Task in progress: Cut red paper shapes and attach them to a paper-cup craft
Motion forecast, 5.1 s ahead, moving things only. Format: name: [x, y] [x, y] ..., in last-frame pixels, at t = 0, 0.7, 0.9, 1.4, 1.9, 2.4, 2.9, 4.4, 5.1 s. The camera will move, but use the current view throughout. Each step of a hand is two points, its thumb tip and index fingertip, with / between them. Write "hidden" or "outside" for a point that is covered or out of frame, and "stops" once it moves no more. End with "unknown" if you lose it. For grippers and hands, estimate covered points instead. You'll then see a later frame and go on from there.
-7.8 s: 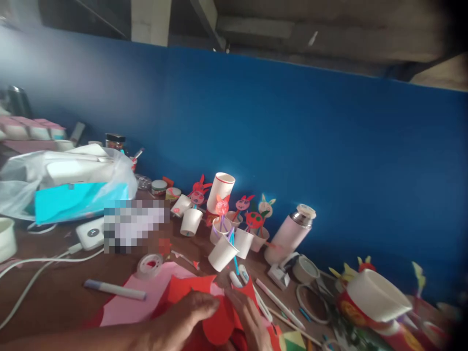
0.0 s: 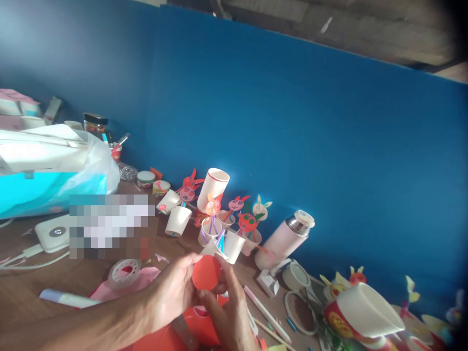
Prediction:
red paper circle: [206, 273] [192, 287] [186, 286] [197, 311] [193, 303] [190, 301] [190, 304] stops
metal scissors: [186, 334] [186, 334] [186, 334] [186, 334] [194, 342] [230, 343] hidden hidden hidden
slim white pen: [267, 314] [267, 314] [267, 314] [267, 314] [267, 314] [267, 314] [260, 293] [259, 298] [263, 290]
white marker with blue label: hidden [231, 280] [231, 280] [231, 280] [231, 280] [231, 280] [231, 280] [237, 291] [248, 282]
left hand: [207, 256]/[225, 260] [195, 270]/[199, 272] [188, 274]/[190, 282] [194, 297]/[195, 299] [184, 294]/[188, 291] [191, 285]/[185, 296] [190, 288]/[187, 297] stops
right hand: [207, 293]/[216, 257] [188, 308]/[202, 267] [204, 299]/[215, 265] [222, 308]/[218, 307] [188, 344]/[199, 331] [240, 350]/[230, 339] [258, 314]/[250, 292] [252, 311]/[246, 296] [264, 302]/[263, 299]

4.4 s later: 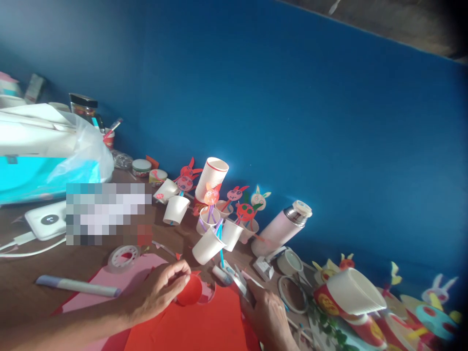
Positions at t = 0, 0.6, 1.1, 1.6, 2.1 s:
slim white pen: [254, 282] [259, 275] [265, 276] [272, 270] [228, 295]
white marker with blue label: [234, 276] [244, 268] stops
left hand: [189, 276]/[186, 284] [190, 275]/[186, 284] [190, 276]/[185, 285] [192, 275]/[192, 284] [188, 307]/[195, 313]
right hand: [248, 294]/[242, 280] [259, 285]/[258, 283] [266, 290]/[266, 285] [266, 285]/[268, 278] [226, 302]/[229, 316]

